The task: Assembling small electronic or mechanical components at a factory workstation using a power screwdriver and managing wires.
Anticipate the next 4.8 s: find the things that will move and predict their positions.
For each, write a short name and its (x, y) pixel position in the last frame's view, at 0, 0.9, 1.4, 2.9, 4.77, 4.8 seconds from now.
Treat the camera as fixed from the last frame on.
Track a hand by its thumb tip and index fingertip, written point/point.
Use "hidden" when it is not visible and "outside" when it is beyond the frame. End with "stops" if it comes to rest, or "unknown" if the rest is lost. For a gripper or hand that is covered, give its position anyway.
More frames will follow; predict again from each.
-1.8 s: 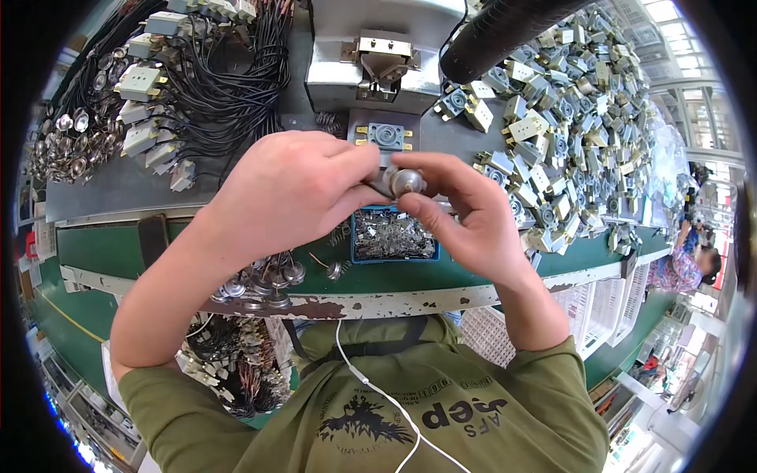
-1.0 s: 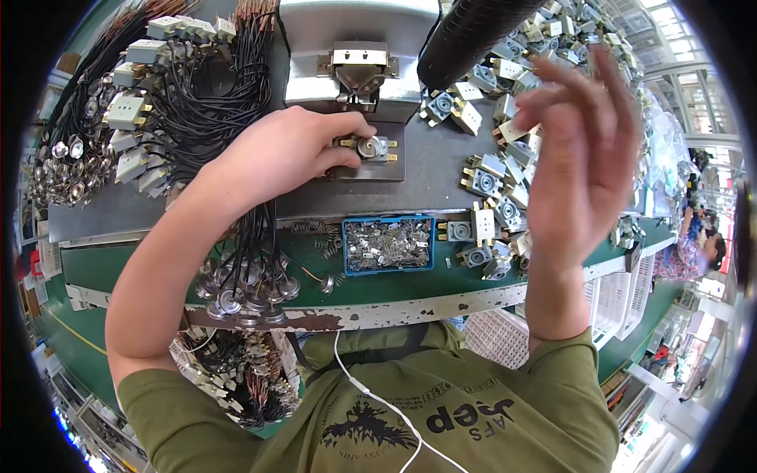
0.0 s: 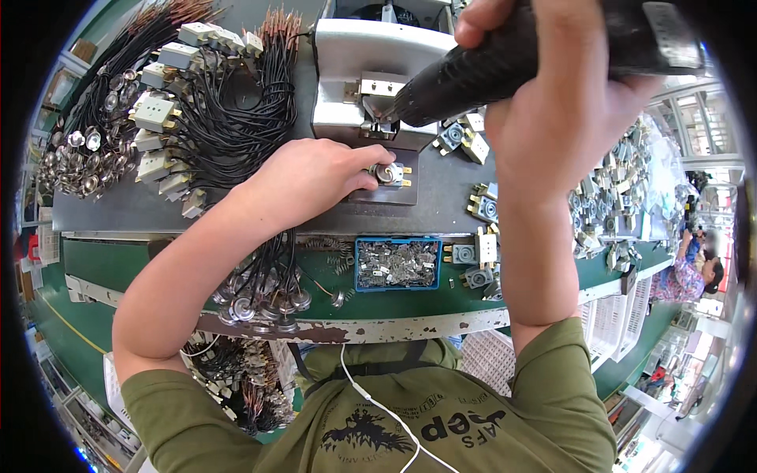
black electric screwdriver: (532, 50) (474, 6) (547, 81) (518, 120) (520, 51) (529, 54)
left hand: (369, 186)/(381, 160) (367, 189)/(383, 160) (372, 184)/(380, 157) (369, 267)/(377, 262) (365, 184)/(361, 176) (369, 184)/(364, 177)
right hand: outside outside (461, 43)/(470, 43) (507, 72)/(496, 51) (397, 9)/outside (407, 15)/outside

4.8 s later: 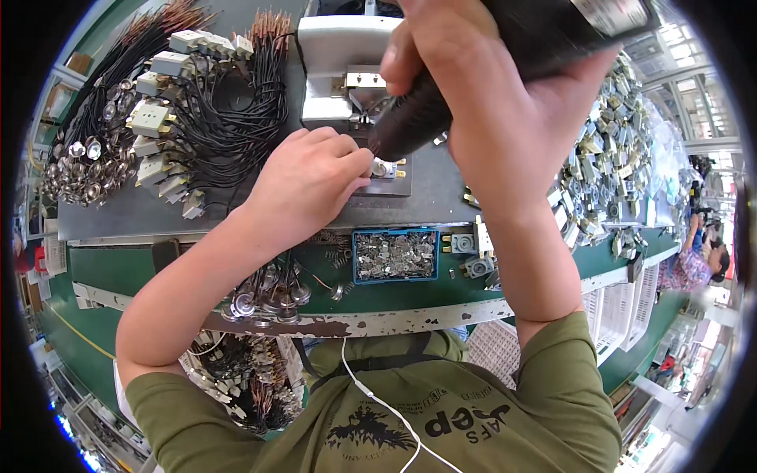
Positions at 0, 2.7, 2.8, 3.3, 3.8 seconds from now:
black electric screwdriver: (509, 35) (463, 41) stops
grey thermostat housing with brass tabs: (384, 169) (192, 44) hidden hidden hidden
grey thermostat housing with brass tabs: hidden (474, 142) (473, 141) (454, 171) (446, 168)
left hand: (363, 178)/(357, 171) (189, 46)/(189, 22) (205, 40)/(204, 26) (315, 176)/(322, 162) (313, 171)/(317, 161)
right hand: (367, 8)/outside (476, 139)/(474, 120) (466, 146)/(461, 125) (454, 186)/(462, 141) (461, 180)/(449, 125)

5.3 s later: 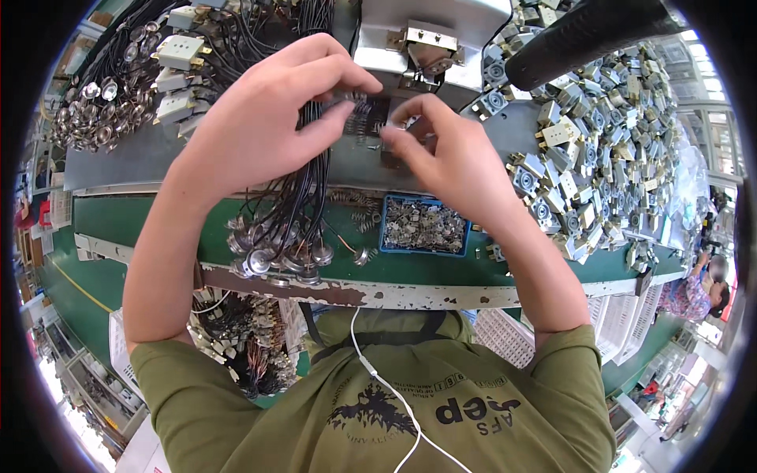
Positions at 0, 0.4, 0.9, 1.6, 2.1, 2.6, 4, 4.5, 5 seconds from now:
grey thermostat housing with brass tabs: (408, 130) (429, 131) stops
metal disc with black-sleeved wire: hidden (334, 206) (399, 159) (434, 196) (434, 184) (492, 178) (440, 171) (437, 178) (437, 164)
small coil spring: (352, 98) (317, 87) (355, 115) hidden hidden hidden hidden hidden hidden
left hand: (329, 108)/(365, 85) (302, 99)/(326, 81) (338, 123)/(352, 108) (414, 136)/(421, 123) (413, 151)/(422, 130) (398, 156)/(404, 149) (374, 163)/(390, 153) (406, 178)/(399, 158) (398, 170)/(431, 148)
right hand: (390, 134)/(401, 121) (332, 176)/(337, 175) (422, 198)/(402, 161) (426, 206)/(425, 181) (440, 207)/(435, 180) (478, 193)/(480, 151) (445, 166)/(426, 155) (441, 186)/(431, 152) (480, 168)/(481, 133)

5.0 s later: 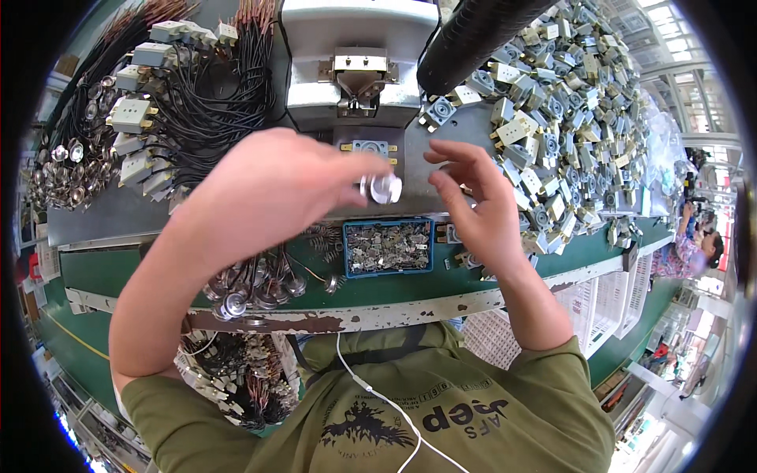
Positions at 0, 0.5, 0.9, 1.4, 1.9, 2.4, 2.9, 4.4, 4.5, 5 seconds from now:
black electric screwdriver: (471, 35) (471, 35) (523, 46) (522, 9) outside outside outside (494, 68) (469, 70) (517, 98)
metal disc with black-sleeved wire: (383, 188) (368, 152) stops
left hand: (346, 200)/(375, 172) (345, 165)/(359, 141) (352, 166)/(364, 139) (355, 167)/(364, 142) (356, 169)/(367, 141) (355, 168)/(368, 144) (356, 172)/(370, 145) (353, 165)/(363, 140) (350, 165)/(360, 140) (353, 255)/(357, 250)
right hand: (432, 181)/(428, 147) (602, 56)/(619, 25) outside outside outside outside outside (349, 55)/(376, 25) (346, 45)/(374, 12) (561, 35)/(541, 12)

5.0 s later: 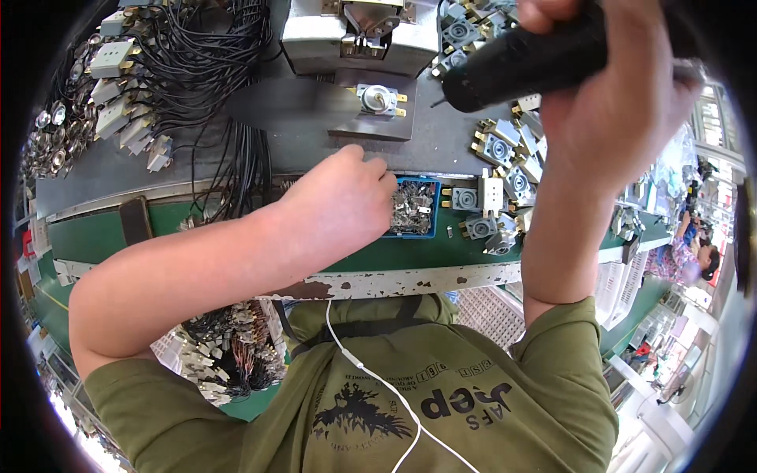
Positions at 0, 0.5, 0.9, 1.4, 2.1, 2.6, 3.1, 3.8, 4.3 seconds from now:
black electric screwdriver: (568, 57) (598, 34) outside outside outside outside outside (611, 48) (572, 1)
grey thermostat housing with brass tabs: (378, 101) (378, 101) (378, 101) (378, 101) (378, 101) (378, 101) (378, 101) (399, 107) (388, 115)
metal disc with black-sleeved wire: (377, 97) (377, 97) (377, 97) (377, 97) (390, 100) (383, 99) (381, 103) (392, 102) hidden
left hand: (352, 216)/(357, 210) (379, 221)/(388, 210) (365, 223)/(371, 213) (338, 146)/(352, 134) (354, 116)/(350, 106) (348, 116)/(345, 106) (355, 115)/(335, 99) (372, 124)/(382, 97) (351, 114)/(380, 93)

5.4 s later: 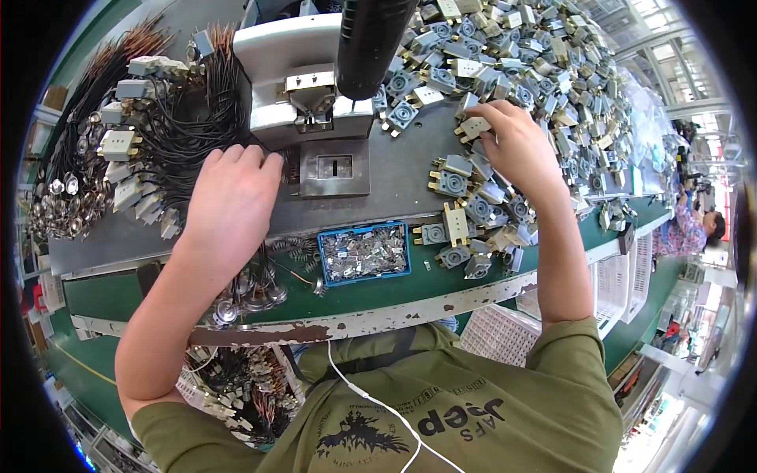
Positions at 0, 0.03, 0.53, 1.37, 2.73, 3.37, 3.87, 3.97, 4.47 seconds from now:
grey thermostat housing with brass tabs: (474, 128) (472, 126) (474, 126) (334, 164) stops
metal disc with black-sleeved wire: hidden hidden hidden hidden (291, 257) (348, 213) (364, 220) (362, 222) (412, 235)
small coil spring: hidden hidden (286, 171) (224, 151) hidden (267, 159) hidden hidden hidden
left hand: (256, 186)/(261, 177) (257, 185)/(263, 175) (276, 176)/(277, 164) (224, 161)/(225, 143) (207, 241)/(216, 237) (255, 163)/(254, 144) (326, 173)/(327, 162) (326, 172)/(325, 163) (326, 231)/(329, 211)
right hand: (484, 134)/(473, 110) (481, 135)/(472, 111) (463, 146)/(476, 101) (351, 180)/(347, 164) (259, 244)/(262, 245) (376, 236)/(350, 212) (377, 235)/(365, 215) (376, 236)/(365, 217) (386, 245)/(379, 213)

